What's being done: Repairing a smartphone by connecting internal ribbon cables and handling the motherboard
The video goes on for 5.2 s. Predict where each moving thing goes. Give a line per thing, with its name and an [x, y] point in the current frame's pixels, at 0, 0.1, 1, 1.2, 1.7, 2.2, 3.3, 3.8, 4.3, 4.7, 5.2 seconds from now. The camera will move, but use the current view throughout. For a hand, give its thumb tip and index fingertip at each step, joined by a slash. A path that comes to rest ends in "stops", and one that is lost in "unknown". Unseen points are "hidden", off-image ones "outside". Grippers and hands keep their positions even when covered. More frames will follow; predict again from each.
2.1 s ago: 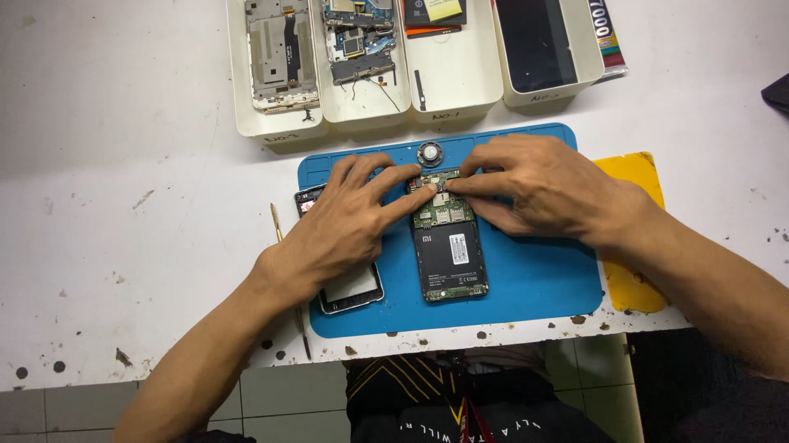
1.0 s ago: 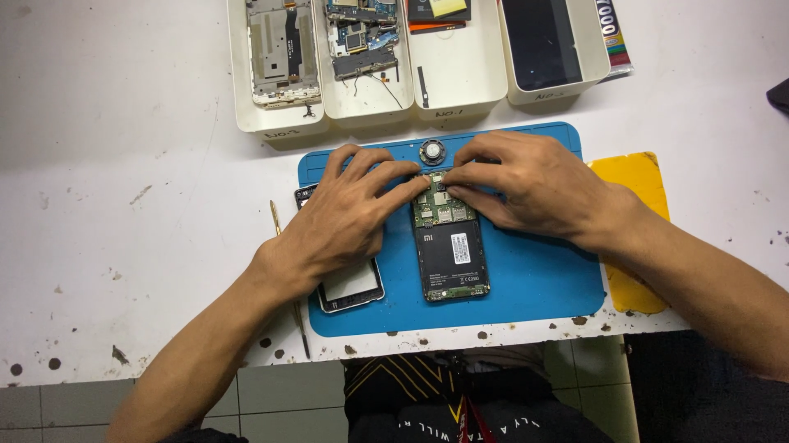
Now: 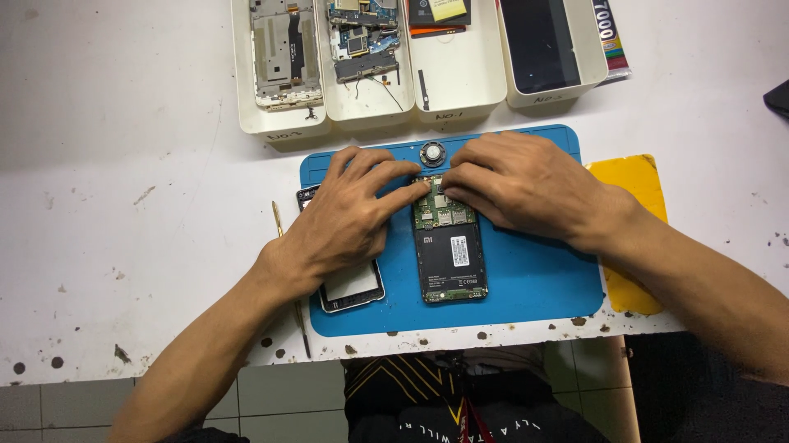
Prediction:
left hand: [377, 197]/[429, 185] [377, 197]/[428, 185] [444, 190]/[462, 162] [435, 177]/[447, 167] [431, 185]/[445, 185] [430, 192]/[447, 188] [435, 190]/[447, 147] [424, 190]/[444, 162] [432, 191]/[444, 187] [435, 178]/[445, 165] [434, 176]/[440, 159]
right hand: [448, 183]/[458, 182] [451, 185]/[458, 182] [456, 163]/[457, 168] [461, 161]/[457, 166] [466, 163]/[459, 162] [470, 170]/[461, 168] [476, 187]/[458, 192] [476, 187]/[459, 195] [482, 177]/[466, 178] stops

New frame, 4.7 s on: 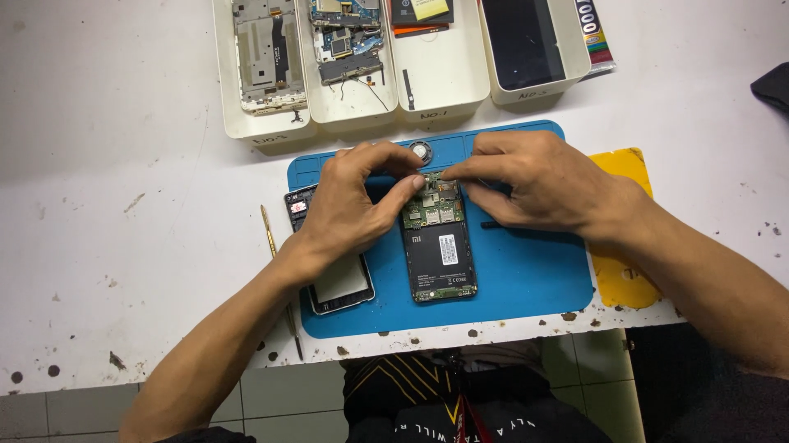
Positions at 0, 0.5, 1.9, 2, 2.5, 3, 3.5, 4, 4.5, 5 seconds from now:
small black camera module with ribbon connector: hidden hidden hidden hidden [431, 184] [431, 184] [431, 184] [431, 184] [450, 159] [464, 150]
left hand: [419, 178]/[428, 165] [418, 176]/[423, 159] [418, 189]/[431, 168] [418, 189]/[431, 170] [423, 195]/[426, 171] [422, 194]/[427, 173] [383, 155]/[391, 138] [388, 162]/[396, 146] [381, 159]/[387, 140] [431, 223]/[406, 161]
right hand: [464, 177]/[448, 176] [464, 172]/[449, 173] [454, 193]/[448, 197] [452, 191]/[452, 197] [468, 189]/[442, 180] [465, 198]/[437, 183] [463, 198]/[441, 187] [437, 196]/[424, 171] [462, 172]/[459, 151] [472, 156]/[467, 142]

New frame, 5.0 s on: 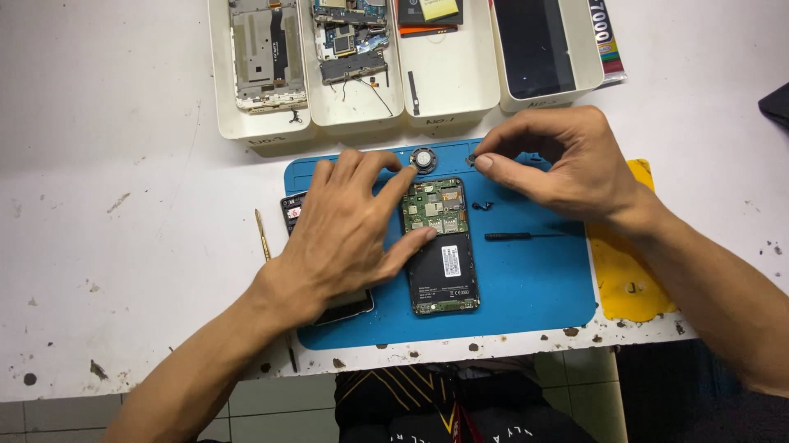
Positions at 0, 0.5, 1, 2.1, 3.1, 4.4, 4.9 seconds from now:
opened black smartphone with green motherboard: [441, 246] [441, 248] [439, 250] [441, 244] [434, 265] [419, 259] [419, 257]
small black camera module with ribbon connector: [472, 160] [462, 172] [459, 185] [495, 151] [489, 171] [470, 190] [475, 191]
left hand: [435, 234]/[410, 168] [436, 236]/[416, 177] [427, 243]/[413, 187] [430, 241]/[433, 186] [427, 240]/[425, 176] [417, 220]/[419, 177] [424, 225]/[413, 178]
right hand: [480, 167]/[476, 152] [475, 175]/[464, 163] [466, 186]/[457, 176] [507, 149]/[489, 134] [496, 180]/[490, 161] [479, 188]/[459, 182] [484, 198]/[469, 179]

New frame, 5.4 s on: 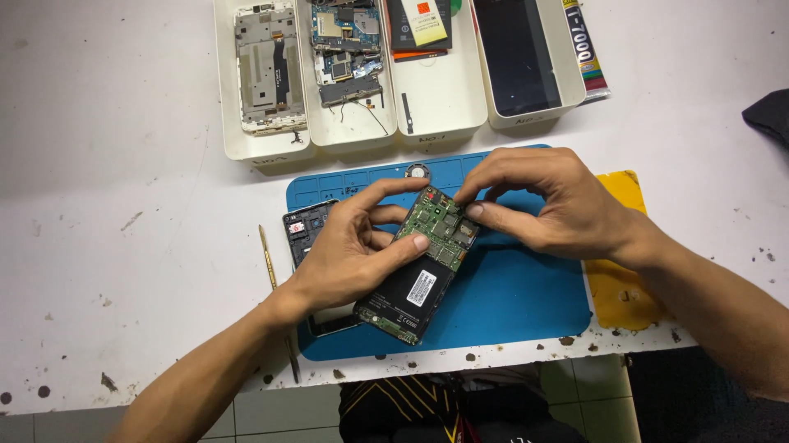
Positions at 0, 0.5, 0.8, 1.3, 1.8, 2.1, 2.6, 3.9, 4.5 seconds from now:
opened black smartphone with green motherboard: [419, 265] [416, 267] [396, 253] stops
small black camera module with ribbon connector: [465, 208] [454, 213] [456, 215] [461, 224] [469, 214] [463, 213] [460, 219] [446, 248] hidden
left hand: [427, 241]/[431, 184] [426, 240]/[420, 206] [424, 278]/[423, 201] [406, 279]/[428, 210] [412, 283]/[425, 217] [409, 283]/[428, 220] [405, 285]/[431, 224] stops
right hand: [468, 212]/[455, 199] [464, 220]/[451, 208] [462, 224]/[456, 207] [473, 230]/[455, 221] [478, 217]/[461, 202] [470, 221]/[454, 205] [468, 223]/[455, 214] [457, 252]/[440, 246] [456, 258]/[439, 251]

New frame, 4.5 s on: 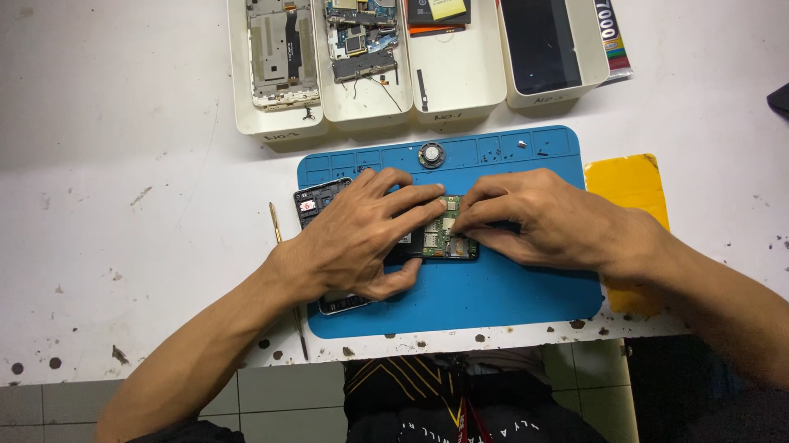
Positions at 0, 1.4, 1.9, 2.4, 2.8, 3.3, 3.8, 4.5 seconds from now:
right hand: [468, 237]/[451, 230] [479, 223]/[461, 222] [470, 224]/[461, 226] [469, 218]/[456, 220] [473, 226]/[456, 223] stops

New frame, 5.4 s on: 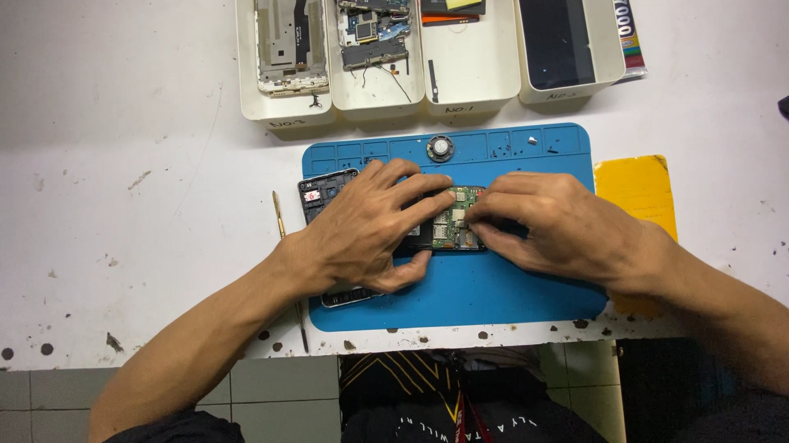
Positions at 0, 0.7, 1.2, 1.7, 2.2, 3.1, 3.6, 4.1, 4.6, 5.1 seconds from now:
small black camera module with ribbon connector: [469, 223] [469, 220] [468, 219] hidden hidden [467, 223] [469, 225] [470, 223] [472, 218] [477, 204]
left hand: [420, 251]/[455, 197] [419, 252]/[454, 198] [419, 252]/[453, 198] [419, 252]/[454, 198] [419, 251]/[454, 197] [426, 252]/[452, 198] [426, 253]/[451, 197] [425, 253]/[457, 205] [426, 255]/[462, 217] [425, 241]/[450, 171]
right hand: [477, 226]/[467, 218] [480, 221]/[468, 215] [482, 219]/[466, 216] [480, 221]/[466, 222] [481, 223]/[470, 224] [472, 227]/[466, 218] [472, 231]/[471, 223] [475, 227]/[463, 217] [478, 220]/[469, 214] [492, 176]/[483, 144]

